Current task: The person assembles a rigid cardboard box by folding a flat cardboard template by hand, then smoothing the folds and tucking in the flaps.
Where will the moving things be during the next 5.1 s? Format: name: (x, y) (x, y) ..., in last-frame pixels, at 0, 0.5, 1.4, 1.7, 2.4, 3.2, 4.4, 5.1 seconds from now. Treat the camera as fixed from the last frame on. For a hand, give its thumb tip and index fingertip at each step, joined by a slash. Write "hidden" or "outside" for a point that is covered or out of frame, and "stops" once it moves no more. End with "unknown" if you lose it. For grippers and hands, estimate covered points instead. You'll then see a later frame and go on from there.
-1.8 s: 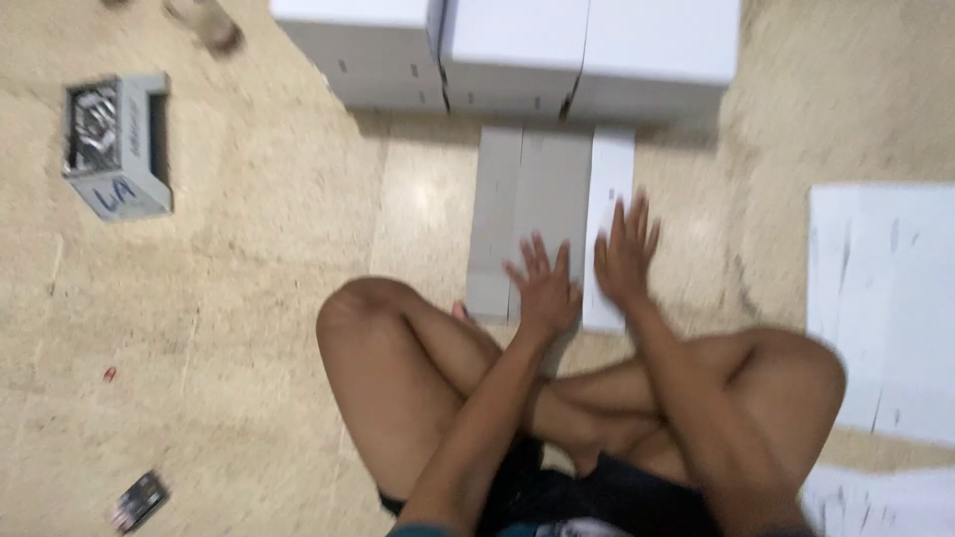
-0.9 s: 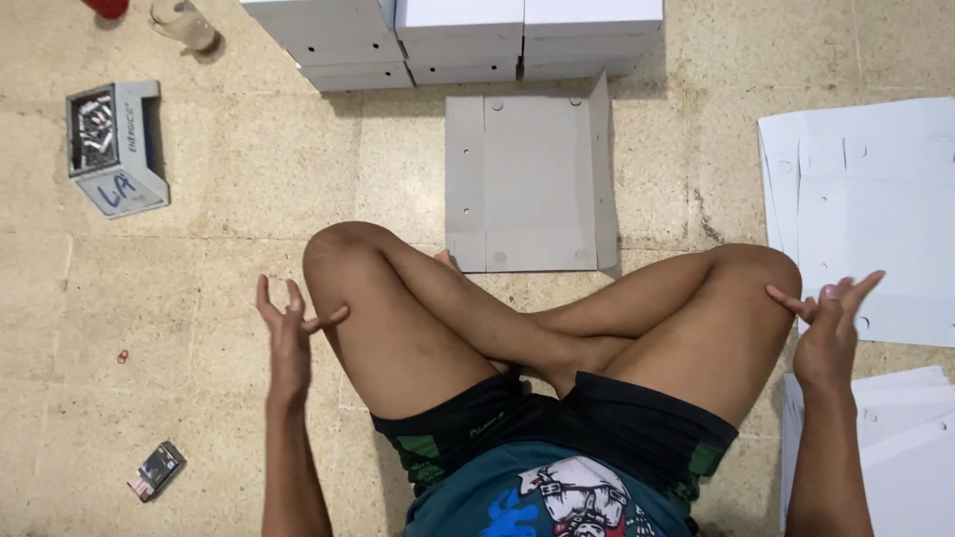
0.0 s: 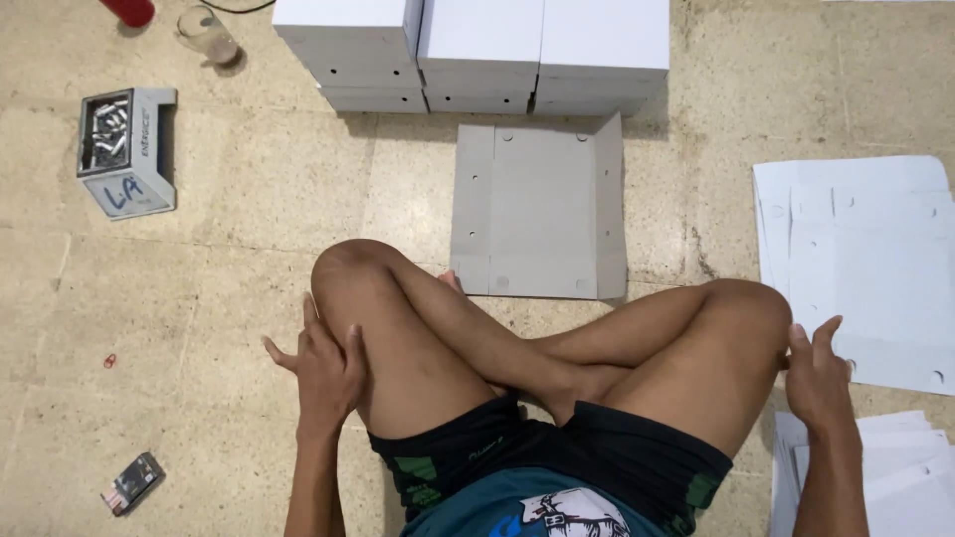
left hand: (356, 328)/(309, 298) (277, 328)/(286, 323) (517, 393)/(509, 310) (542, 404)/(533, 315) (506, 441)/(482, 332) (499, 528)/(487, 392) (550, 383)/(550, 348) (584, 411)/(579, 367)
right hand: (801, 329)/(837, 325) (835, 340)/(807, 360) (564, 452)/(564, 325) (568, 476)/(548, 325) (690, 432)/(572, 346) (620, 445)/(543, 344) (552, 384)/(542, 363) (569, 381)/(549, 414)

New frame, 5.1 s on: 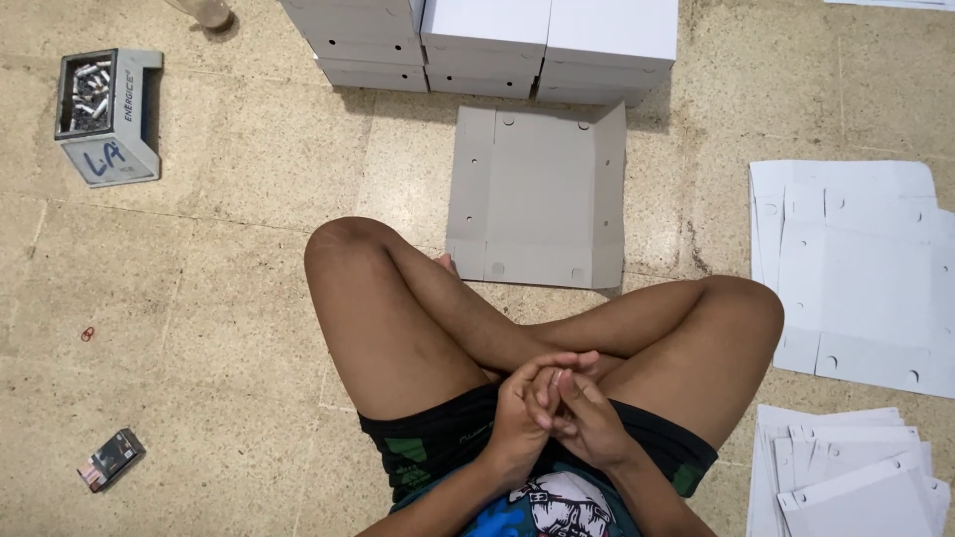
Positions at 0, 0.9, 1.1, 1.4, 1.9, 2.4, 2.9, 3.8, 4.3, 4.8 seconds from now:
grey and white cardboard box template: (536, 195) (536, 195) (536, 195) (536, 195) (536, 195) (536, 195) (536, 195) (541, 196) (542, 211) (542, 214)
left hand: (581, 401)/(577, 358) (560, 385)/(595, 358) (567, 388)/(593, 372) (576, 405)/(569, 355) (569, 359)/(535, 338) (584, 379)/(537, 391) (463, 273)/(448, 242) (502, 198)/(502, 189) (514, 224)/(520, 193) (515, 230)/(520, 197)
right hand: (566, 372)/(544, 404) (581, 346)/(558, 356) (586, 348)/(556, 363) (541, 390)/(539, 399) (573, 338)/(544, 377) (597, 341)/(550, 333) (624, 288)/(619, 283) (582, 233)/(579, 203) (579, 213)/(578, 214) (565, 194)/(567, 161)

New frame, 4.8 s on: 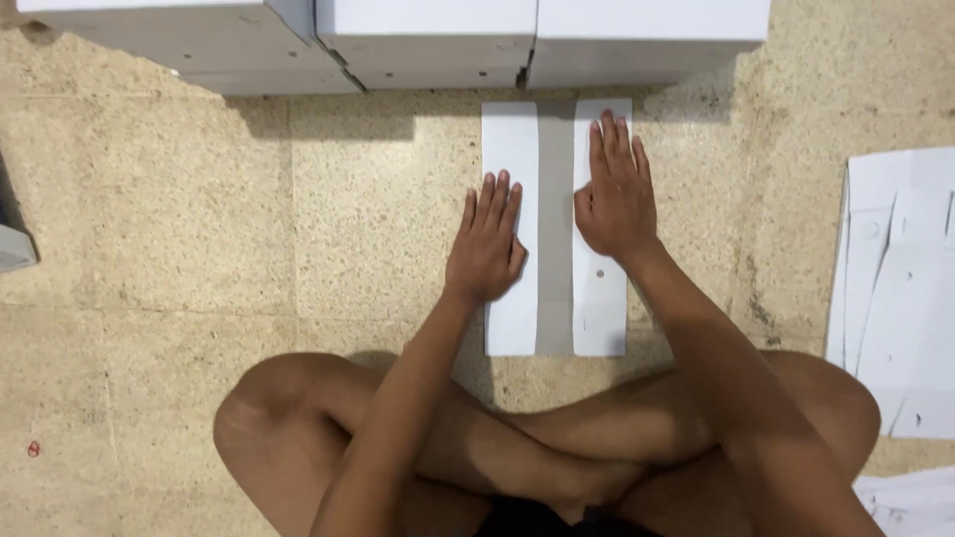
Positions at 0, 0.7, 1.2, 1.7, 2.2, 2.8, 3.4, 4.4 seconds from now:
left hand: (515, 237)/(518, 184) (534, 178)/(520, 124) (547, 186)/(527, 127) (534, 176)/(512, 121) (534, 179)/(517, 122) (517, 171)/(520, 140) (523, 282)/(518, 238) (537, 293)/(508, 240)
right hand: (590, 184)/(593, 124) (574, 190)/(583, 125) (571, 189)/(579, 122) (574, 184)/(607, 120) (574, 190)/(589, 122) (578, 180)/(571, 148) (600, 288)/(592, 273) (571, 166)/(598, 123)

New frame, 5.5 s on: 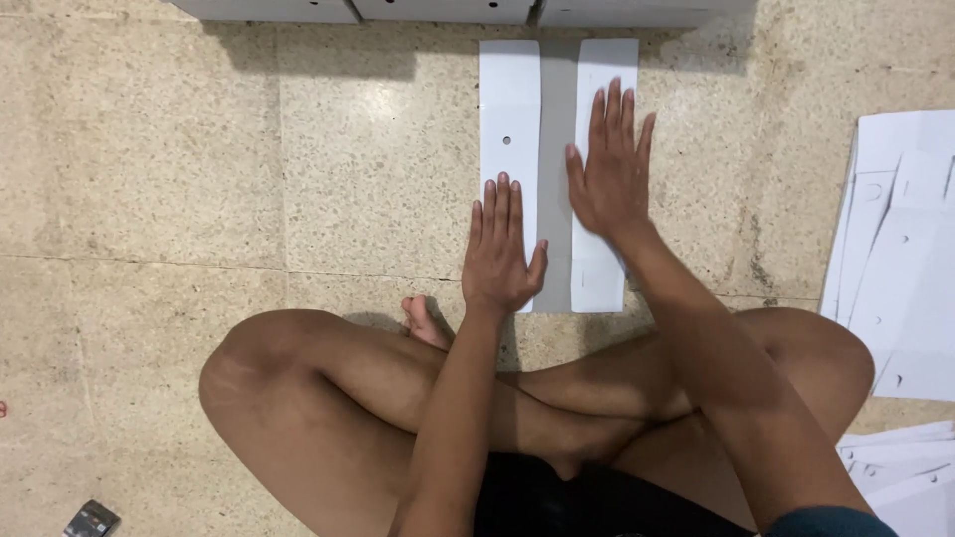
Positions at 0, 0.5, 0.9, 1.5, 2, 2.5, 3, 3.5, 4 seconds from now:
grey and white cardboard box template: (555, 176) (554, 177) (552, 185) (557, 187) (559, 187) (550, 194) (548, 192) (567, 210) (587, 238)
left hand: (540, 241)/(511, 185) (543, 243)/(516, 187) (546, 242)/(512, 184) (550, 137)/(524, 86) (558, 179)/(539, 123) (532, 209)/(530, 175) (528, 208)/(508, 158) (553, 226)/(528, 169) (495, 291)/(533, 253)
right hand: (573, 144)/(602, 93) (564, 225)/(591, 172) (560, 229)/(583, 178) (560, 232)/(581, 181) (565, 232)/(589, 180) (568, 227)/(575, 183) (557, 154)/(553, 92) (581, 267)/(599, 223) (675, 289)/(663, 253)

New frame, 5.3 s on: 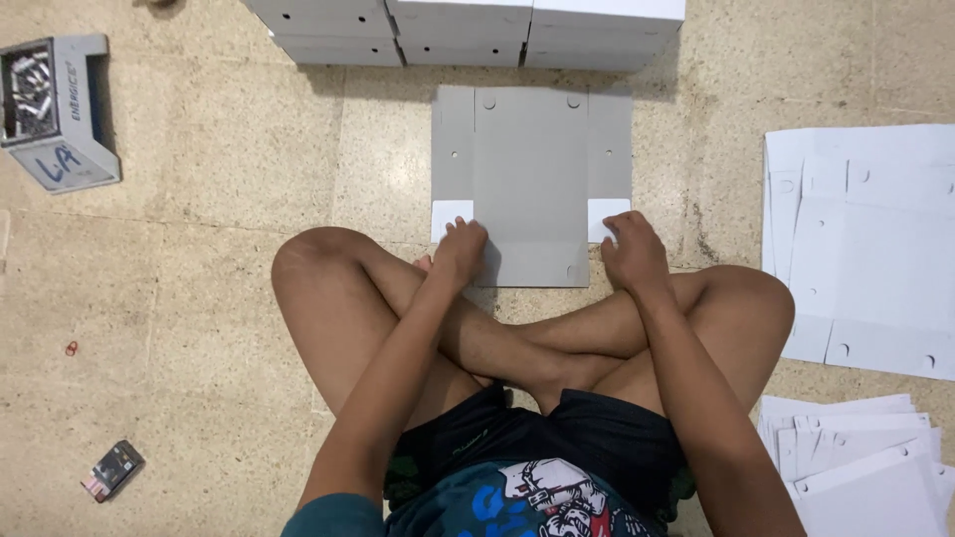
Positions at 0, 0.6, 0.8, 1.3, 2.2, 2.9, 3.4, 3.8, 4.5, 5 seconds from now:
grey and white cardboard box template: (531, 185) (533, 186) (537, 169) (538, 171) (547, 178) (545, 182) (545, 179) (548, 182) (546, 169) (545, 169)
left hand: (473, 257)/(469, 235) (489, 280)/(474, 228) (500, 240)/(485, 215) (493, 234)/(515, 202) (547, 242)/(562, 203) (542, 246)/(558, 202) (543, 243)/(559, 201) (544, 241)/(557, 197) stops
right hand: (607, 241)/(606, 226) (582, 287)/(600, 221) (594, 247)/(617, 214) (599, 212)/(637, 187) (593, 185)/(637, 174) (619, 168)/(662, 163) (580, 191)/(625, 172) (636, 159)/(675, 138) (576, 184)/(619, 168) (594, 150)/(597, 107)

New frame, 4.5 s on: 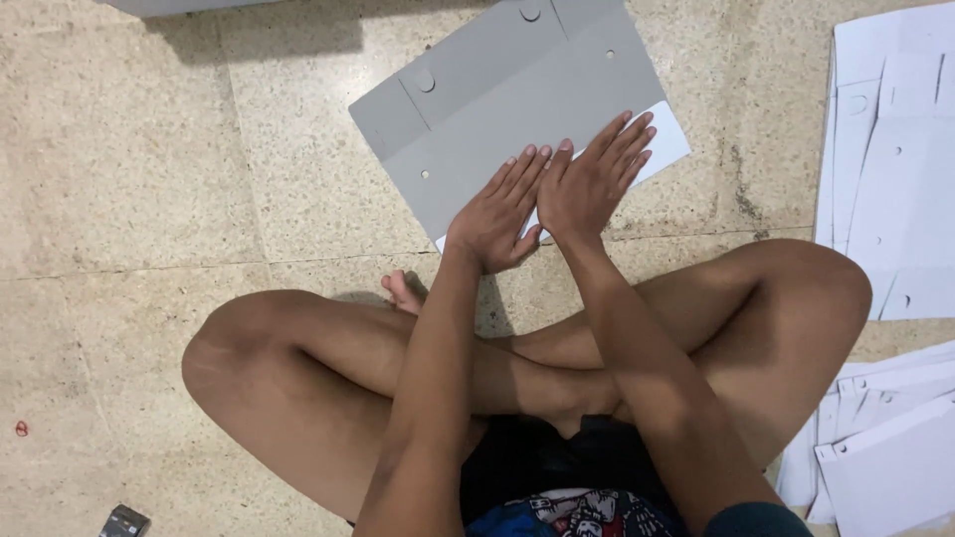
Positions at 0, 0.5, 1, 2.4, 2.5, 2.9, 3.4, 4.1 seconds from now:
grey and white cardboard box template: (527, 131) (525, 131) (527, 132) (500, 201) (495, 202) (473, 210) (461, 193) (461, 197)
left hand: (540, 225)/(547, 161) (535, 227)/(549, 163) (538, 234)/(556, 168) (538, 272)/(490, 233) (533, 260)/(505, 221) (532, 248)/(506, 195) (524, 246)/(501, 195) (516, 244)/(502, 194)
right hand: (568, 145)/(627, 117) (590, 92)/(592, 24) (584, 60)/(571, 6) (617, 243)/(632, 205) (620, 241)/(627, 213) (564, 255)/(546, 254) (523, 214)/(489, 176) (499, 173)/(474, 141)

